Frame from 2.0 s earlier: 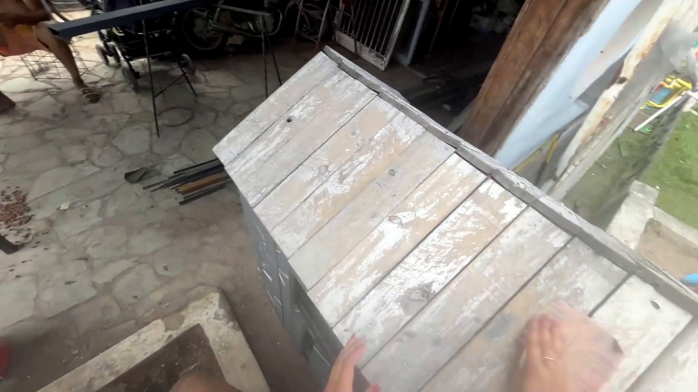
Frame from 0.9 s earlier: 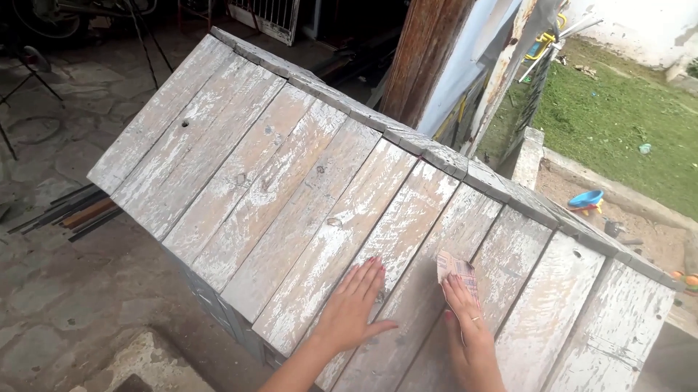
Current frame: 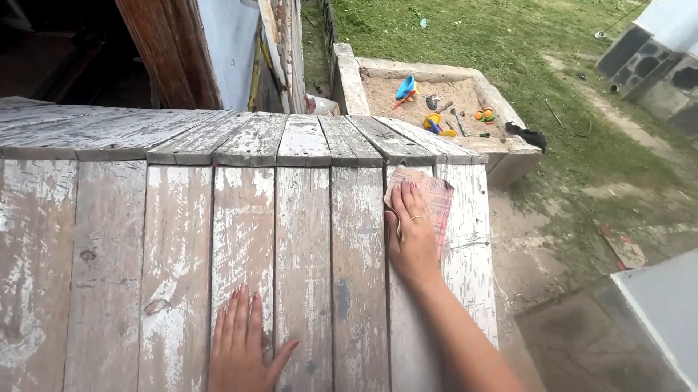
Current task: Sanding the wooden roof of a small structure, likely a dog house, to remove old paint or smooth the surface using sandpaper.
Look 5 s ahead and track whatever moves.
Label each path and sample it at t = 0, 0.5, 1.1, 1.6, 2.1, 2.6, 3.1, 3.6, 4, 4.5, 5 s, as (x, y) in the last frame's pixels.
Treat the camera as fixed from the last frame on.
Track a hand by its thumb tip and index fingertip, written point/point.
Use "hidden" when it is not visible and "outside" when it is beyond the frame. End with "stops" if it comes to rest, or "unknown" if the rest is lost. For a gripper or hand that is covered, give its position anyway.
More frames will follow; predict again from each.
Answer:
sheet of sandpaper: (420, 205) (425, 281) (413, 271) (402, 277) (402, 221) (399, 209) (404, 249) (405, 302) (409, 329) (404, 328) (400, 357)
left hand: (298, 346)/(255, 295) (391, 351)/(389, 310) (432, 322)/(424, 285) (420, 300)/(419, 265) (408, 246)/(425, 212) (411, 232)/(424, 196) (406, 278)/(430, 238) (421, 326)/(431, 289) (429, 348)/(434, 313) (424, 348)/(428, 312) (415, 380)/(426, 338)
right hand: (388, 219)/(392, 193) (391, 307)/(400, 270) (450, 327)/(445, 314) (456, 349)/(446, 336) outside/(477, 376) (460, 348)/(490, 313) (469, 353)/(489, 318) (471, 353)/(487, 318) (480, 352)/(494, 318) (472, 351)/(489, 317) (471, 352)/(486, 317)

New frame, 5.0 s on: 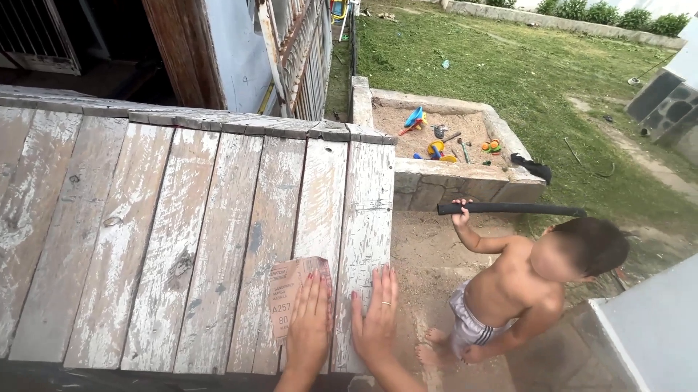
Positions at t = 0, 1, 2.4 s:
sheet of sandpaper: (300, 297) (306, 347) (295, 301)
left hand: (311, 322)/(324, 284) (335, 359)/(329, 331) (316, 328)/(325, 291)

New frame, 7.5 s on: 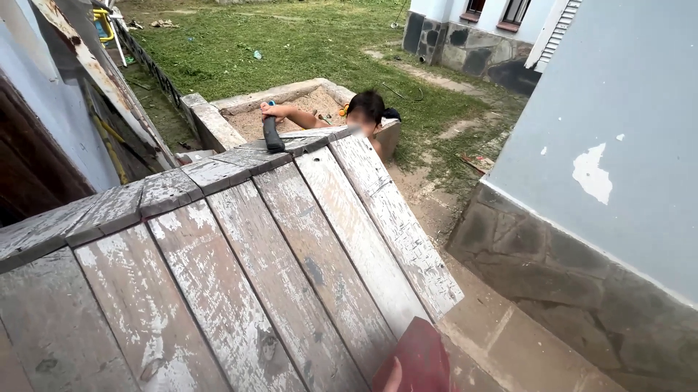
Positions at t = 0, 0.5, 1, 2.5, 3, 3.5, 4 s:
sheet of sandpaper: hidden (421, 310) (392, 296) (358, 221) (363, 225) (369, 235) (353, 203)

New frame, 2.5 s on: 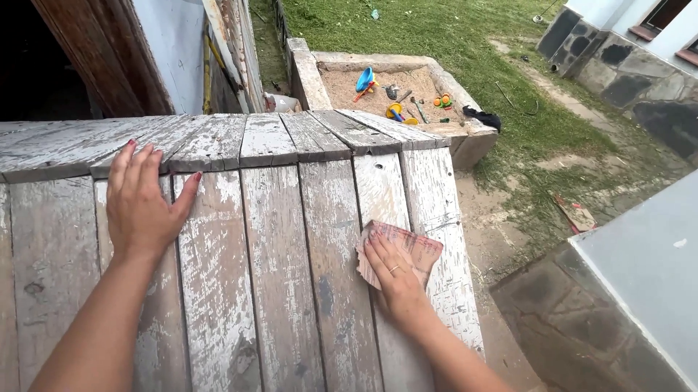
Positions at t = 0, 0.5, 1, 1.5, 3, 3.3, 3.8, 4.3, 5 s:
sheet of sandpaper: (399, 256) (403, 265) (405, 279) (401, 235) (408, 306) (394, 230) (412, 309) (411, 314) (423, 389)
right hand: (396, 290)/(370, 256) (398, 290)/(371, 258) (395, 292)/(374, 256) (381, 249)/(375, 212) (397, 318)/(380, 295) (383, 257)/(367, 223) (403, 335)/(382, 301) (399, 349)/(384, 304) outside/(399, 362)

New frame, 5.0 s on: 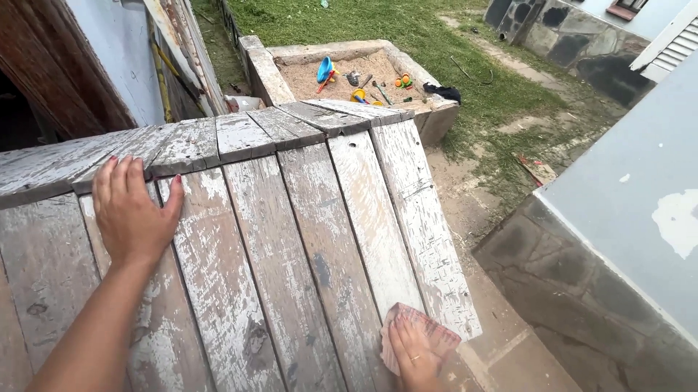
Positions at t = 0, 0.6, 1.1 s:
sheet of sandpaper: (419, 341) outside (408, 278)
right hand: (401, 353)/(394, 321) (454, 387)/(453, 361) (386, 299)/(382, 259)

